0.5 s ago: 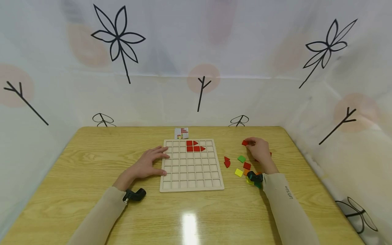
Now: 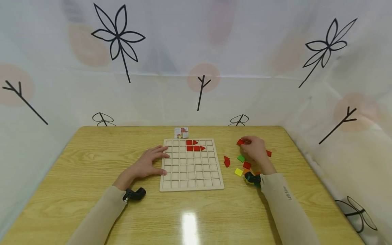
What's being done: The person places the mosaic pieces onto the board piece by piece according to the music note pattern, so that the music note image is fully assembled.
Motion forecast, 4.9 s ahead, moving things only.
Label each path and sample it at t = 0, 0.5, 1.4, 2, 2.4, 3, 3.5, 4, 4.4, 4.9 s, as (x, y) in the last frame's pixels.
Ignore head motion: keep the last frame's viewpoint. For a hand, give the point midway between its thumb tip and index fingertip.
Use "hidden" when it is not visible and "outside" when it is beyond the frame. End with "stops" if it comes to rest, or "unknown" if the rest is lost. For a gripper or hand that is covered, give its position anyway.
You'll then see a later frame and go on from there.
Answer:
red square tile: (240, 142) (217, 146) (191, 155) stops
right hand: (248, 143) (224, 146) (197, 156) (196, 155) (196, 155) (197, 154) (220, 149) (244, 155) (250, 161) (249, 164)

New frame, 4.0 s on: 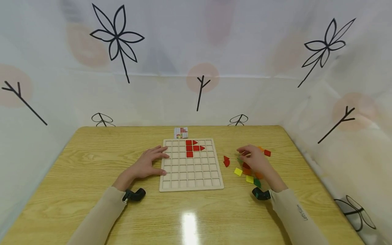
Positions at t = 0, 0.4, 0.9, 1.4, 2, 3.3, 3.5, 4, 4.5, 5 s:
red square tile: (246, 165) (247, 165) (246, 165) (245, 162) (235, 152) (202, 152) (201, 153) (198, 153) stops
right hand: (244, 155) (249, 161) (249, 164) (249, 162) (241, 153) (207, 153) (206, 154) stops

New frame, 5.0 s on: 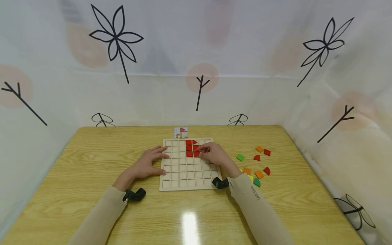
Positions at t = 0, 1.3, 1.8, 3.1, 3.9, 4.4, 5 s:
red square tile: (267, 152) (267, 152) (267, 152) (272, 150) (243, 146) (217, 147) (205, 152)
right hand: (203, 154) (268, 145) (275, 150) (279, 149) (250, 146) (223, 147) (211, 152)

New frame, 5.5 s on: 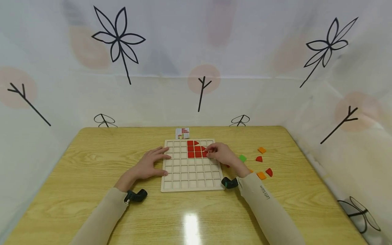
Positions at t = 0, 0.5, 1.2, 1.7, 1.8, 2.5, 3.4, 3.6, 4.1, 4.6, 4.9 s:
red triangular tile: hidden hidden (227, 159) (227, 159) (227, 159) (227, 154) (216, 153) (214, 153) stops
right hand: (211, 154) (218, 149) (232, 158) (233, 159) (233, 160) (232, 154) (221, 152) (219, 153) (217, 153) stops

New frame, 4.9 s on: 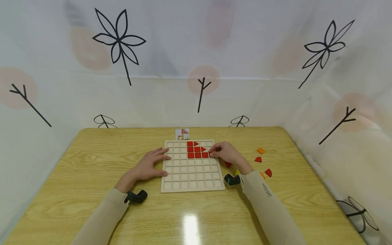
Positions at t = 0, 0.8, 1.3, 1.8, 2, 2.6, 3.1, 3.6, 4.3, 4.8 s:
orange square tile: (260, 151) (260, 151) (260, 151) (260, 151) (260, 151) (260, 150) (260, 151) (261, 150) (259, 146) (240, 145)
right hand: (215, 154) (216, 153) (238, 147) (270, 147) (271, 149) (268, 150) (268, 151) (268, 151) (267, 146) (248, 145)

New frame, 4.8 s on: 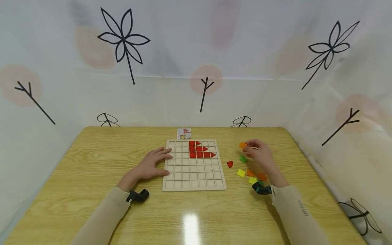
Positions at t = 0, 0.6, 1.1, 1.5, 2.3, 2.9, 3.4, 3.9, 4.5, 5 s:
orange square tile: (243, 146) (214, 154) (198, 159) (195, 162) stops
right hand: (250, 146) (222, 154) (204, 159) (202, 161) (199, 163) (199, 163) (210, 158) (245, 157) (256, 160) (250, 160)

